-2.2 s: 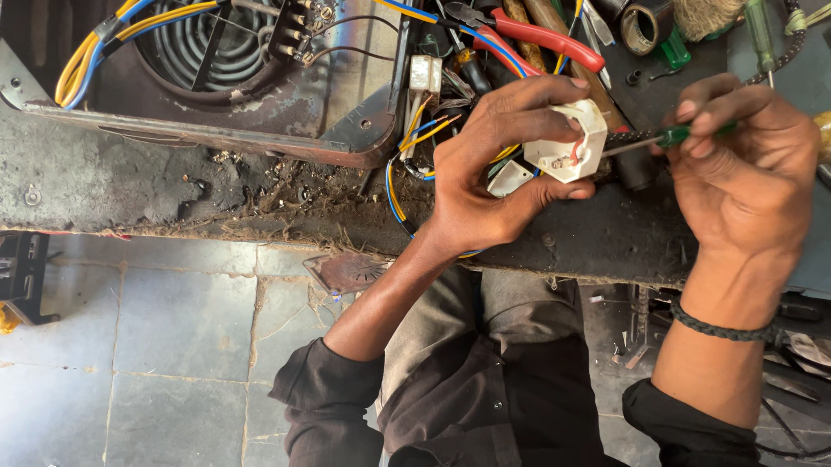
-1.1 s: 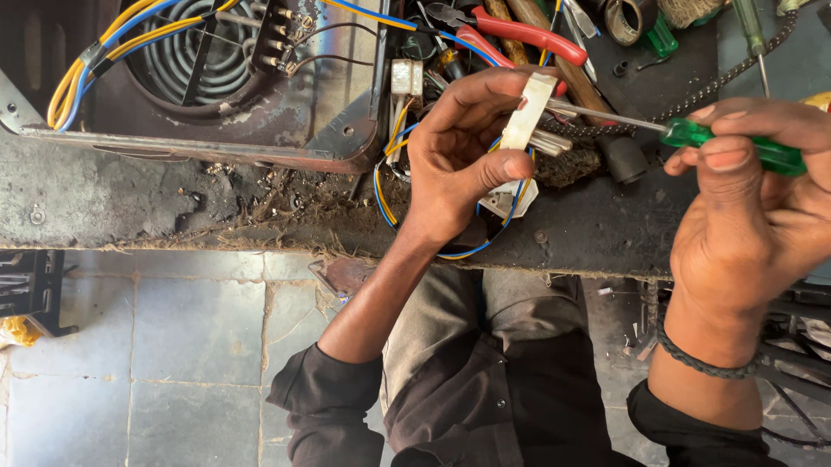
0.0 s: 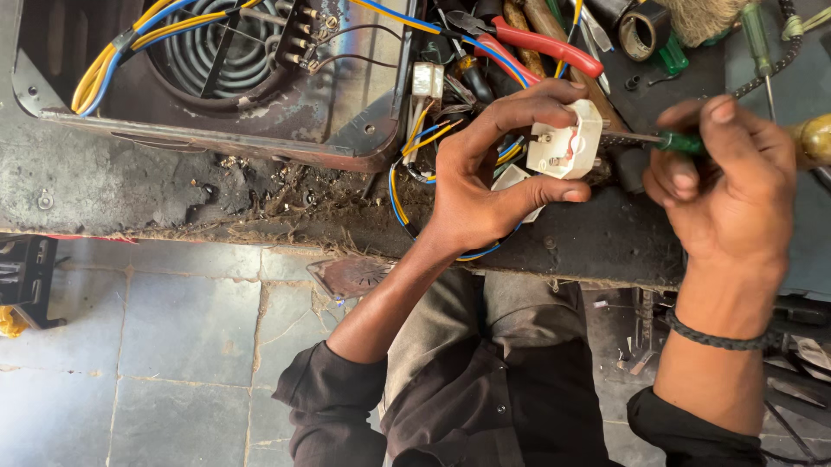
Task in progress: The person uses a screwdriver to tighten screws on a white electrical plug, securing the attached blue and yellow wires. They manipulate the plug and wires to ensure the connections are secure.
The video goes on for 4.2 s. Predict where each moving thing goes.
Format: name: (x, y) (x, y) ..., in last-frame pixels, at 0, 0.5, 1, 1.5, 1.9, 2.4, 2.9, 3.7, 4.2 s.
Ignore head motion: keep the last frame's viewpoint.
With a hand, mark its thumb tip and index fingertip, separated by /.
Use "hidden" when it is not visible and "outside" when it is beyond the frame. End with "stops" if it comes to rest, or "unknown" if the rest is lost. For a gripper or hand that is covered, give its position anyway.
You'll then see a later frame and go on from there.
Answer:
white three-pin plug: (567, 141) (572, 142) (576, 145) (570, 146) (571, 142) (556, 128) (372, 157) (315, 202) (348, 185)
bright green-handled screwdriver: (673, 141) (670, 133) (676, 133) (664, 137) (710, 118) (667, 117) (677, 92) (676, 80) (676, 80)
blue and yellow wire pair: (493, 54) (493, 54) (493, 54) (493, 54) (493, 54) (493, 54) (493, 54) (495, 51) (524, 35)
left hand: (581, 198)/(560, 131) (588, 198)/(563, 129) (589, 200)/(564, 134) (586, 200)/(563, 138) (586, 198)/(564, 134) (568, 196)/(517, 90) (408, 223)/(318, 107) (378, 233)/(284, 166) (398, 206)/(317, 148)
right hand: (747, 127)/(677, 144) (739, 109)/(678, 127) (719, 122)/(687, 110) (697, 116)/(674, 133) (727, 121)/(729, 119) (679, 133)/(683, 121) (668, 140)/(669, 125) (385, 217)/(402, 200) (442, 191)/(462, 185)

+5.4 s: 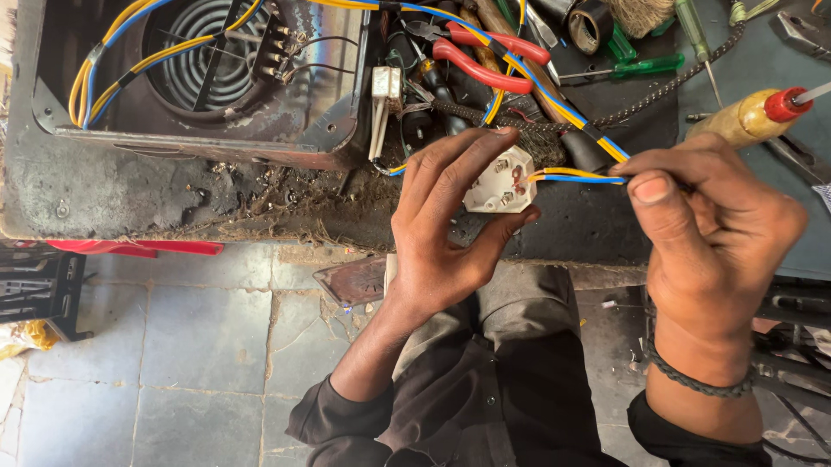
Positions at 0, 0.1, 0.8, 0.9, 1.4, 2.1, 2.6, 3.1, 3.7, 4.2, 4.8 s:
white three-pin plug: (501, 182) (497, 180) (502, 177) (507, 181) (504, 183) (526, 196) (530, 183) (512, 181) (511, 185) (514, 190) (532, 161)
blue and yellow wire pair: (532, 80) (540, 80) (544, 82) (544, 83) (546, 82) (548, 76) (551, 76) (548, 71) (549, 71) stops
left hand: (530, 215)/(501, 145) (524, 210)/(497, 143) (509, 192)/(513, 148) (511, 196)/(516, 150) (527, 209)/(505, 146) (532, 216)/(543, 162) (543, 222)/(531, 149) (524, 218)/(490, 132) (523, 221)/(504, 152) (524, 220)/(508, 164) (520, 207)/(513, 157)
right hand: (637, 181)/(629, 174) (642, 184)/(639, 171) (591, 188)/(616, 170) (601, 185)/(624, 170) (597, 201)/(615, 192) (595, 195)/(611, 186) (586, 185)/(589, 187) (554, 201)/(565, 196) (556, 211)/(568, 205) (552, 225)/(557, 212) (552, 214)/(560, 196)

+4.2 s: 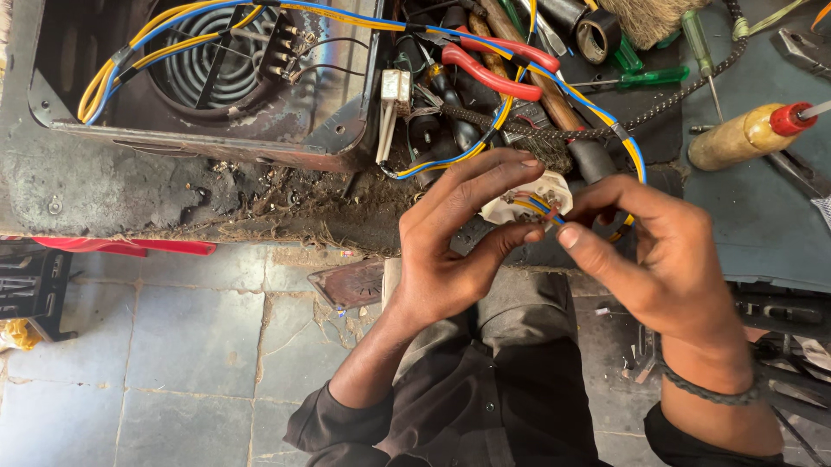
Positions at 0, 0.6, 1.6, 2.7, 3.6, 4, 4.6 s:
white three-pin plug: (530, 201) (546, 171) (540, 160) (528, 137) (529, 147) (529, 147) (545, 161)
left hand: (538, 231)/(525, 175) (531, 217)/(527, 167) (543, 202)/(535, 185) (529, 175)/(529, 162) (523, 168)/(496, 129) (538, 198)/(551, 173) (553, 213)/(574, 193)
right hand: (564, 236)/(569, 223) (563, 225)/(571, 207) (541, 203)/(537, 189) (548, 159)/(538, 111) (561, 168)/(541, 158) (577, 179)/(578, 183) (584, 182)/(584, 182)

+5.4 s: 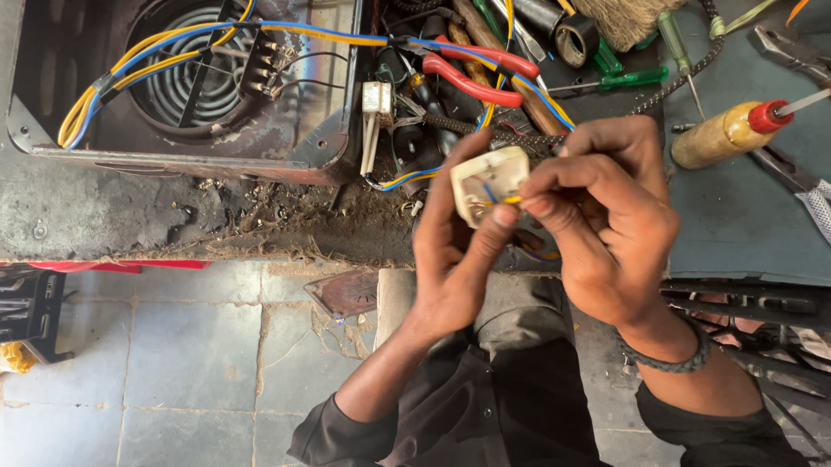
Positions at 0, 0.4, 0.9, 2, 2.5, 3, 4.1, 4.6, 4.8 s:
white three-pin plug: (491, 184) (420, 179) (421, 172) (419, 172) (416, 171) (429, 171) (433, 179) (432, 182) (441, 183)
bright green-handled screwdriver: (606, 84) (606, 84) (601, 87) (591, 96) (661, 54) (462, 203) (476, 209) (469, 231) (481, 230)
blue and yellow wire pair: (526, 82) (527, 88) (528, 88) (514, 91) stops
left hand: (510, 208)/(480, 141) (434, 191)/(404, 135) (436, 182)/(398, 134) (439, 192)/(398, 136) (437, 189)/(390, 131) (430, 223)/(400, 147) (432, 229)/(410, 153) (439, 210)/(411, 156) (441, 213)/(426, 161)
right hand: (525, 195)/(534, 186) (608, 118)/(609, 109) (620, 98)/(615, 79) (604, 107)/(593, 89) (630, 97)/(629, 81) (454, 183)/(455, 168) (457, 190)/(460, 173) (470, 196)/(457, 181) (459, 195)/(468, 181)

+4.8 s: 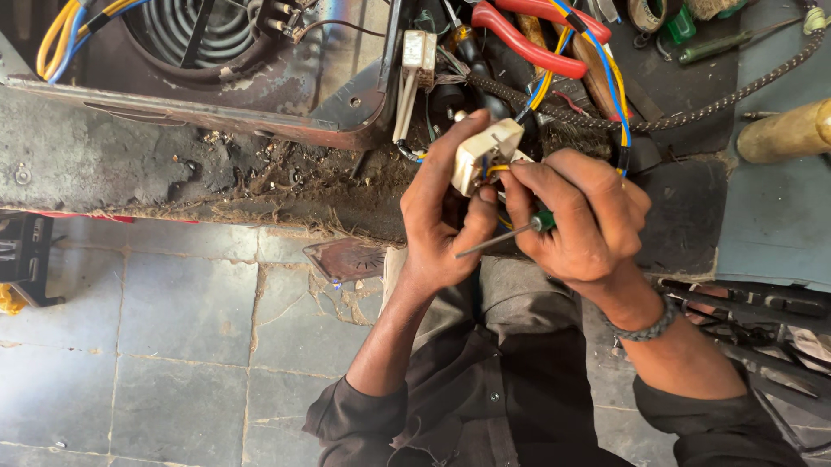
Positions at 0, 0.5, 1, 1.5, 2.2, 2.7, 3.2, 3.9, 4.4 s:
white three-pin plug: (486, 156) (470, 159) (469, 165) (468, 168) (475, 155) (485, 149) (487, 150) (483, 145) (478, 151)
bright green-handled screwdriver: (539, 223) (521, 238) (510, 248) (503, 257) (517, 238) (538, 223) (546, 236) (555, 206) (551, 210)
blue and yellow wire pair: (597, 45) (594, 51) (592, 57) (596, 60) (592, 63) (591, 59) (590, 70) (611, 37) (603, 52)
left hand: (479, 190)/(472, 126) (470, 188)/(460, 130) (471, 178)/(465, 135) (462, 182)/(467, 134) (466, 170)/(454, 158) (480, 178)/(487, 158) (484, 183)/(488, 159) (474, 176)/(472, 159) (473, 176)/(470, 154)
right hand: (507, 173)/(524, 159) (503, 180)/(507, 158) (495, 190)/(496, 174) (486, 199)/(484, 180) (496, 181)/(515, 174) (509, 177)/(519, 172) (513, 179)/(522, 173) (506, 169)/(523, 127) (502, 173)/(513, 134)

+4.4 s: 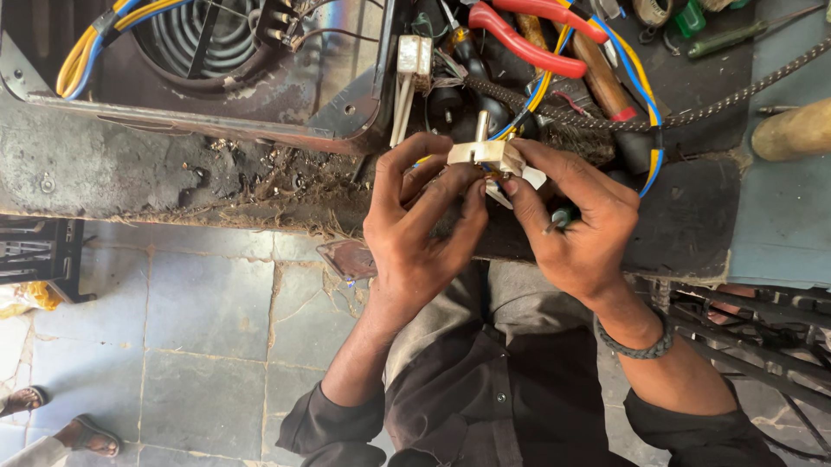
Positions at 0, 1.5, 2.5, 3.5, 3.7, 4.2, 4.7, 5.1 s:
bright green-handled screwdriver: (561, 218) (542, 224) (545, 221) (567, 214) (566, 214) (565, 214) (572, 206) (580, 200)
blue and yellow wire pair: (621, 49) (635, 72) (635, 101) (630, 110) (630, 112) (629, 115) (634, 116) (635, 118)
left hand: (478, 184)/(474, 162) (474, 179)/(464, 166) (473, 182)/(478, 161) (478, 192)/(491, 160) (489, 182)/(488, 159) (496, 182)/(485, 159) (478, 196)/(496, 164) (488, 197)/(499, 154)
right hand: (510, 177)/(522, 138) (501, 182)/(512, 160) (500, 183)/(551, 148) (513, 179)/(553, 152) (512, 183)/(554, 148) (514, 184)/(557, 149) (517, 175)/(539, 150) (516, 172)/(530, 146)

